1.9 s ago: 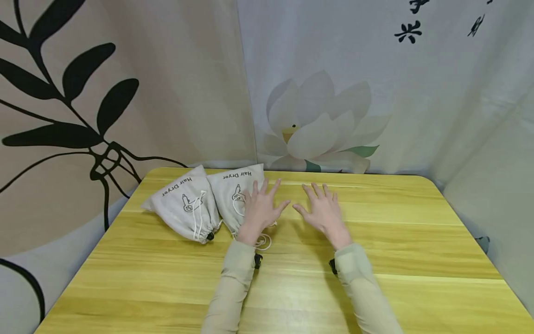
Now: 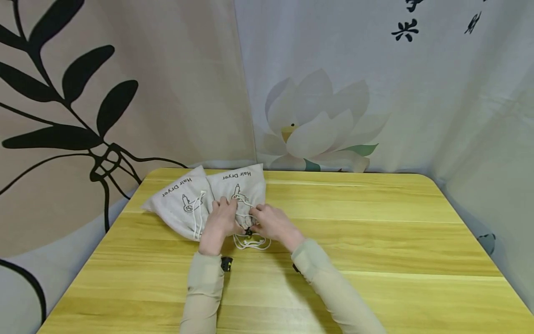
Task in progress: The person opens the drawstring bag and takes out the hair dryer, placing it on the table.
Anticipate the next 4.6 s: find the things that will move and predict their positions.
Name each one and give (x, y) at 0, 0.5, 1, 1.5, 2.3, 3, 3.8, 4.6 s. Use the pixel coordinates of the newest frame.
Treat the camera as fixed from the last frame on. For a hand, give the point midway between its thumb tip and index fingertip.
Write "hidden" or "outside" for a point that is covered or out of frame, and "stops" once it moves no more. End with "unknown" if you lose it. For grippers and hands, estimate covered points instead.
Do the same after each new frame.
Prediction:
beige drawstring hair dryer bag: (239, 193) (239, 193) (242, 193) (251, 192) (269, 191) (284, 190) (292, 191) (292, 191)
left hand: (236, 217) (236, 217) (239, 219) (250, 219) (264, 220) (280, 220) (286, 220) (285, 216)
right hand: (246, 222) (247, 224) (252, 222) (262, 221) (279, 223) (293, 222) (298, 223) (299, 221)

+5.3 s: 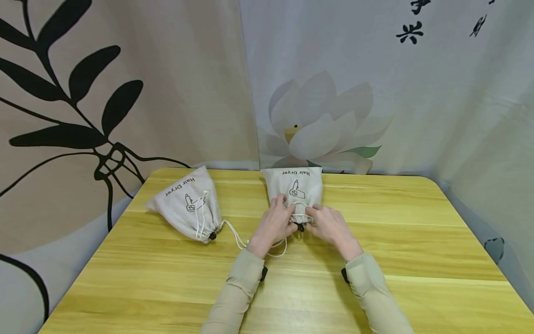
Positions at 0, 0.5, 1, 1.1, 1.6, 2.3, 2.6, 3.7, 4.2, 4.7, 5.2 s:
left hand: (288, 217) (288, 218) (285, 209) (284, 208) (283, 212) (283, 214) (283, 215) (279, 214) stops
right hand: (302, 221) (302, 221) (303, 221) (302, 220) (302, 217) (305, 218) (307, 218) (314, 217) stops

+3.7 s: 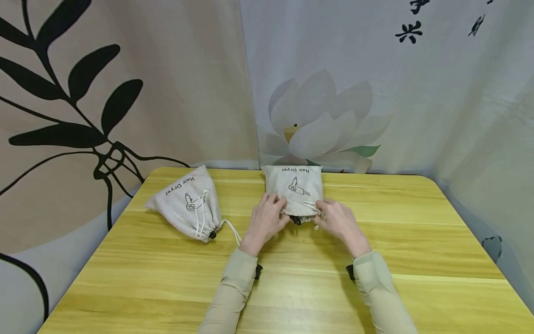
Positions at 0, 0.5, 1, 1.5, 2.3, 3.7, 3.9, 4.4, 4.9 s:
right hand: (313, 216) (317, 217) (316, 217) (317, 216) (321, 217) (327, 214) (328, 216) (329, 218) (310, 221)

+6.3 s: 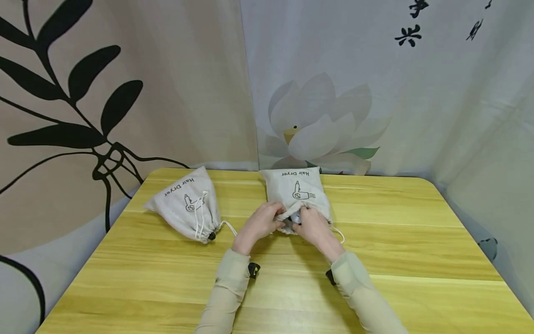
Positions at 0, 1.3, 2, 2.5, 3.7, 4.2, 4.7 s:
beige drawstring hair dryer bag: (297, 194) (302, 211) (301, 212) stops
white hair dryer with black cord: (295, 218) (331, 230) (335, 231) (339, 231) (345, 231) (339, 230) (335, 227)
left hand: (280, 220) (257, 202) (256, 204) (254, 206) (249, 211) (258, 206) (277, 206)
right hand: (292, 221) (320, 229) (328, 231) (333, 230) (340, 229) (328, 226) (325, 227)

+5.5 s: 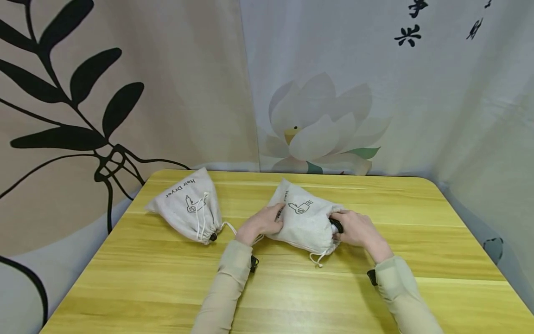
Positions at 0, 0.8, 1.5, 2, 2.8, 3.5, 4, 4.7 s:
white hair dryer with black cord: (335, 227) (338, 229) (341, 231) (342, 232) (343, 233) stops
right hand: (326, 225) (331, 228) (337, 229) (340, 230) (343, 231) (349, 234) (352, 234) (353, 234)

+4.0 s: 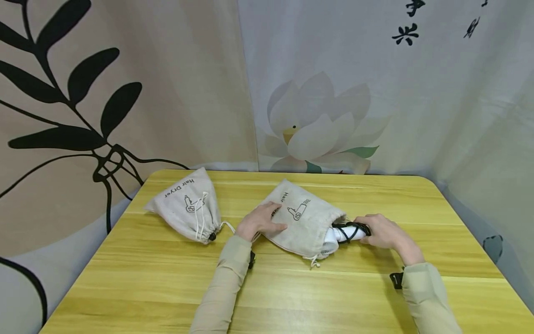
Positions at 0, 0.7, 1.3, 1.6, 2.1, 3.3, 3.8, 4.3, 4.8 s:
beige drawstring hair dryer bag: (300, 219) (299, 218) (299, 218) (298, 212) (299, 201) (300, 203) (289, 201) (286, 200) (283, 200)
white hair dryer with black cord: (341, 235) (339, 235) (338, 235) (334, 232) (330, 224) (335, 232) (341, 235) (343, 236) (352, 237)
left hand: (279, 215) (276, 214) (278, 217) (283, 220) (292, 218) (292, 220) (287, 218) (298, 221) (295, 223)
right hand: (351, 233) (352, 233) (350, 234) (349, 229) (346, 225) (355, 233) (363, 237) (365, 237) (375, 238)

